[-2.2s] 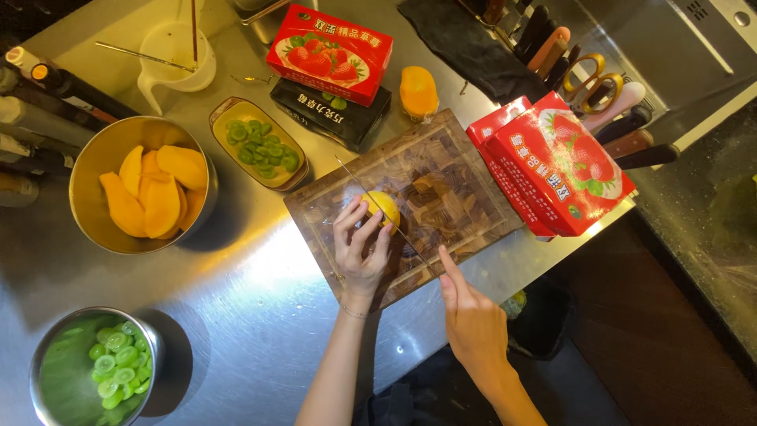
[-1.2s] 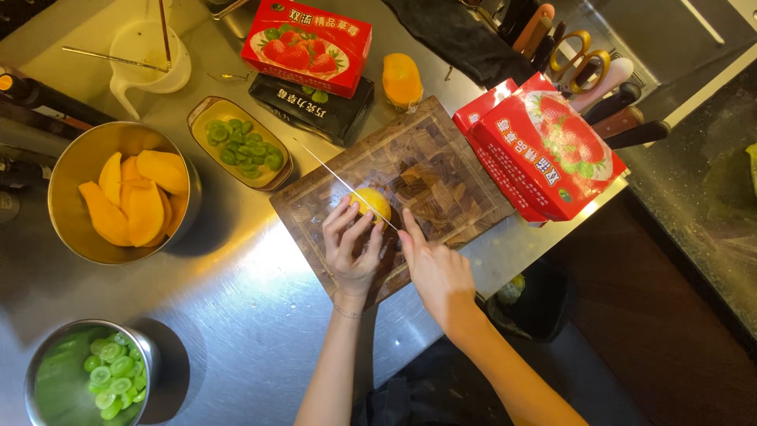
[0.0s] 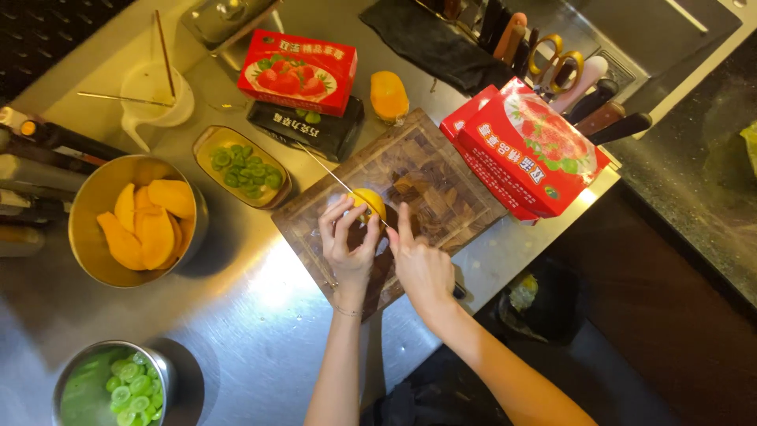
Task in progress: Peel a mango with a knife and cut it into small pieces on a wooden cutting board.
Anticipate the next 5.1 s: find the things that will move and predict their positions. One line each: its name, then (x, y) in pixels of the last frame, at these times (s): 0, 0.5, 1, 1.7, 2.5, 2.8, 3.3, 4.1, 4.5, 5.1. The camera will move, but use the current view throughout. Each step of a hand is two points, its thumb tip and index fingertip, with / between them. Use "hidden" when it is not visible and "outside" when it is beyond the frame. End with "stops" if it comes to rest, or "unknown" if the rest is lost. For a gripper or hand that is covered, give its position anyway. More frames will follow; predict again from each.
serrated knife with black handle: (373, 213) (375, 209) (382, 233) (384, 239) (391, 252) (435, 265) (709, 288) (647, 263) (720, 380) outside
yellow mango half: (373, 201) (381, 203) (376, 209) (372, 213) (425, 198) (425, 198) (425, 198) (426, 188) outside outside
mango pit slice: (360, 207) (366, 209) (359, 213) (352, 211) (337, 231) (353, 244) (593, 350) hidden hidden hidden
left hand: (372, 215)/(360, 205) (382, 222)/(370, 212) (371, 227)/(356, 220) (360, 220)/(345, 211) (367, 253)/(316, 206) (369, 261)/(341, 223) (590, 313)/(551, 270) (391, 186)/(384, 181) (665, 253)/(695, 284) (731, 275)/(750, 307)
right hand: (390, 234)/(406, 205) (390, 235)/(408, 211) (392, 248)/(408, 229) (396, 264)/(410, 242) (419, 284)/(422, 261) (475, 315)/(463, 304) (708, 348)/(675, 327) (672, 335)/(636, 306) outside outside

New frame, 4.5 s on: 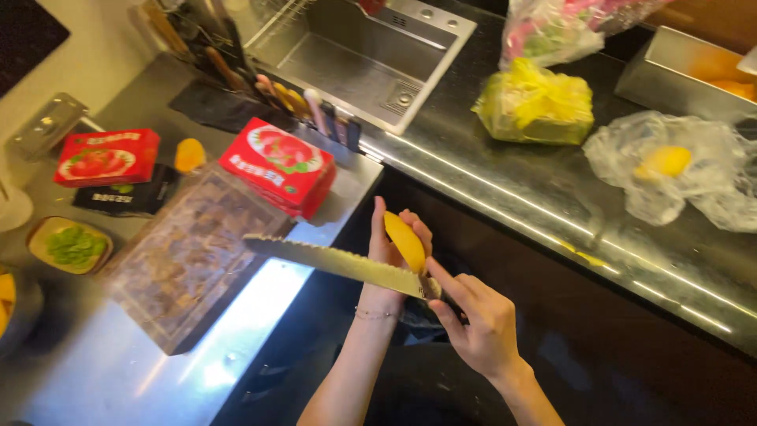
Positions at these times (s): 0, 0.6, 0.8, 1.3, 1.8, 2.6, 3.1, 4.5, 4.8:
serrated knife with black handle: (373, 272) (451, 272) (454, 267) (458, 269) (460, 252) (451, 255) (468, 234) (439, 265) (443, 268)
yellow mango half: (405, 241) (487, 242) (489, 243) (504, 254) (514, 261) (517, 263) (533, 281) (465, 246) (480, 250)
left hand: (376, 201)/(398, 216) (447, 204)/(467, 222) (447, 202)/(467, 221) (456, 205)/(470, 220) (467, 216)/(474, 219) (459, 220)/(492, 215) (498, 230)/(529, 227) (432, 232)/(432, 211) (446, 231)/(450, 205)
right hand: (431, 295)/(434, 257) (508, 294)/(505, 264) (515, 292)/(512, 264) (526, 294)/(518, 252) (530, 285)/(521, 244) (529, 281)/(515, 242) (533, 260)/(525, 224) (493, 299)/(487, 267) (502, 296)/(496, 262)

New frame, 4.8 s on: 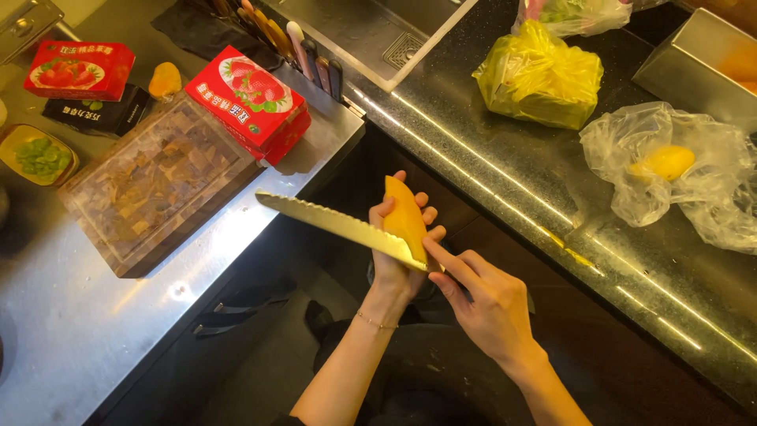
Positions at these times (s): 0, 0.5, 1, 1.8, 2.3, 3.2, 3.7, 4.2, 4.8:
serrated knife with black handle: (373, 238) (382, 220) (373, 238) (385, 214) (407, 198) (371, 254) (365, 250) (364, 245) (372, 232)
yellow mango half: (405, 222) (417, 237) (413, 230) (420, 244) (432, 260) (387, 231) (384, 225) (390, 226) (402, 235)
left hand: (390, 201)/(404, 175) (392, 207)/(416, 181) (387, 201)/(412, 169) (399, 214)/(430, 185) (425, 226)/(461, 201) (366, 211)/(384, 201) (359, 207)/(377, 189) (366, 205)/(388, 185) (379, 204)/(407, 186)
right hand: (430, 276)/(428, 239) (440, 261)/(434, 223) (440, 276)/(429, 234) (448, 255)/(439, 215) (466, 238)/(457, 198) (428, 283)/(426, 247) (415, 287)/(407, 254) (420, 280)/(412, 244) (429, 267)/(419, 229)

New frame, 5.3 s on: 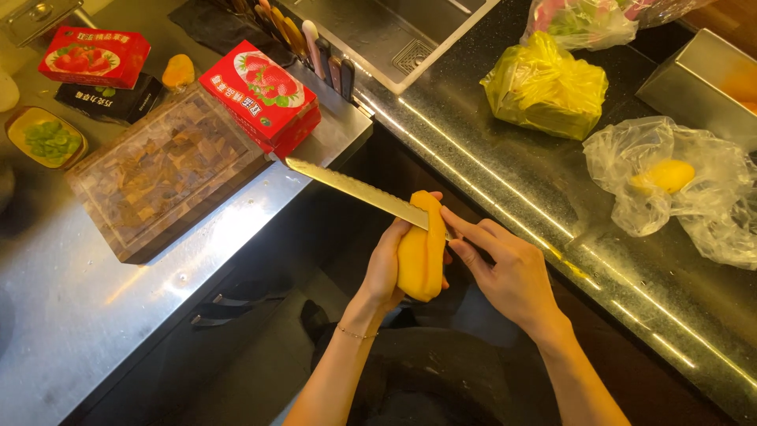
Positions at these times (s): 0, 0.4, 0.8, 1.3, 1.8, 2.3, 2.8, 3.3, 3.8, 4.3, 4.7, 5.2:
serrated knife with black handle: (396, 206) (403, 199) (430, 196) (371, 254) (366, 244) (366, 248) (367, 240) (372, 226) (370, 229) (377, 223) (379, 210) (392, 205)
yellow mango half: (421, 248) (424, 255) (401, 263) (377, 225) (387, 224) (387, 225) (395, 233) (400, 235) (399, 236) (405, 238) (408, 242) (411, 257)
left hand: (406, 213)/(439, 196) (415, 220)/(443, 202) (402, 235)/(419, 222) (357, 199)/(372, 187) (366, 201)/(380, 186) (366, 193)/(386, 177) (377, 197)/(401, 186) (382, 200)/(404, 189) (378, 193)/(401, 182) (383, 196)/(408, 191) (388, 195)/(416, 195) (410, 209)/(439, 203)
right hand: (452, 245)/(446, 207) (455, 240)/(450, 202) (471, 237)/(473, 221) (429, 277)/(431, 243) (416, 278)/(412, 246) (421, 281)/(414, 244) (422, 272)/(415, 234) (427, 262)/(419, 223) (425, 264)/(416, 223) (427, 256)/(421, 218) (432, 247)/(426, 211) (445, 243)/(440, 210)

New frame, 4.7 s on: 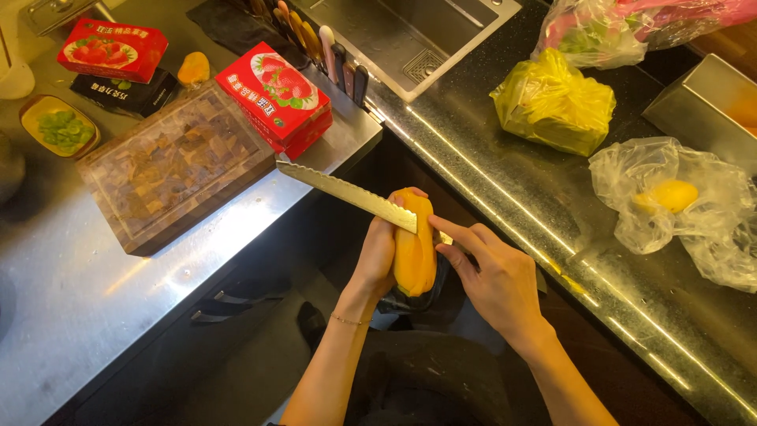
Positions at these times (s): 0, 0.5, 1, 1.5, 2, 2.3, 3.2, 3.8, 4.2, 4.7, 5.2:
serrated knife with black handle: (388, 211) (401, 206) (422, 206) (412, 221) (375, 250) (377, 244) (387, 244) (407, 212) (440, 215) (345, 205) (242, 168)
yellow mango half: (414, 244) (417, 258) (413, 269) (384, 241) (401, 238) (406, 239) (409, 240) (421, 260) (372, 241) (202, 219) (182, 173)
left hand: (396, 197)/(424, 198) (417, 212)/(446, 206) (420, 231)/(441, 234) (378, 216)/(391, 207) (395, 212)/(408, 200) (400, 210)/(413, 195) (402, 208)/(414, 193) (419, 225)/(438, 212) (354, 218)/(369, 220) (211, 206)/(198, 202) (186, 178)/(175, 163)
right hand: (438, 249)/(434, 213) (451, 246)/(447, 213) (461, 246)/(463, 233) (448, 268)/(454, 241) (421, 282)/(418, 246) (424, 278)/(422, 239) (433, 277)/(429, 242) (451, 255)/(448, 221) (472, 265)/(467, 235) (377, 260)/(381, 224) (255, 207)/(267, 207)

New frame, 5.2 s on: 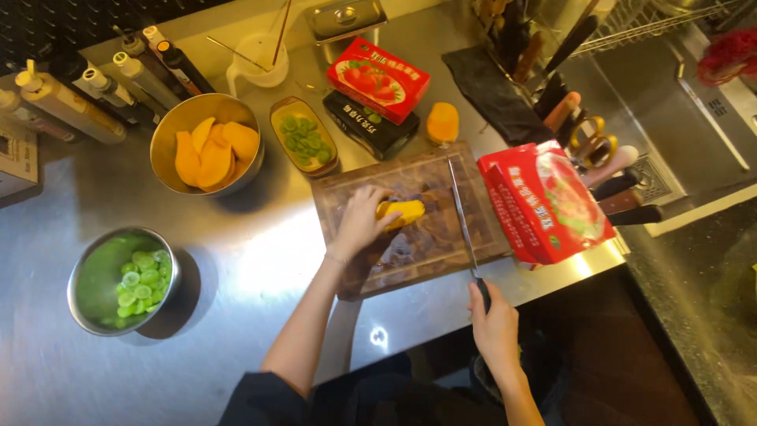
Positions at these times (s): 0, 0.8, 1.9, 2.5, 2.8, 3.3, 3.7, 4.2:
serrated knife with black handle: (466, 237) (447, 210) (428, 243) (424, 235) (417, 241) stops
left hand: (398, 217)/(391, 196) (347, 242)/(326, 221) (388, 234)/(404, 205) (390, 235)/(401, 209) (388, 230)/(393, 208) stops
right hand: (472, 287)/(473, 284) (467, 255)/(482, 236) (445, 278)/(459, 290) (441, 271)/(455, 285) (435, 279)/(450, 291) (431, 282)/(446, 295) (428, 283)/(445, 296) (428, 276)/(443, 288)

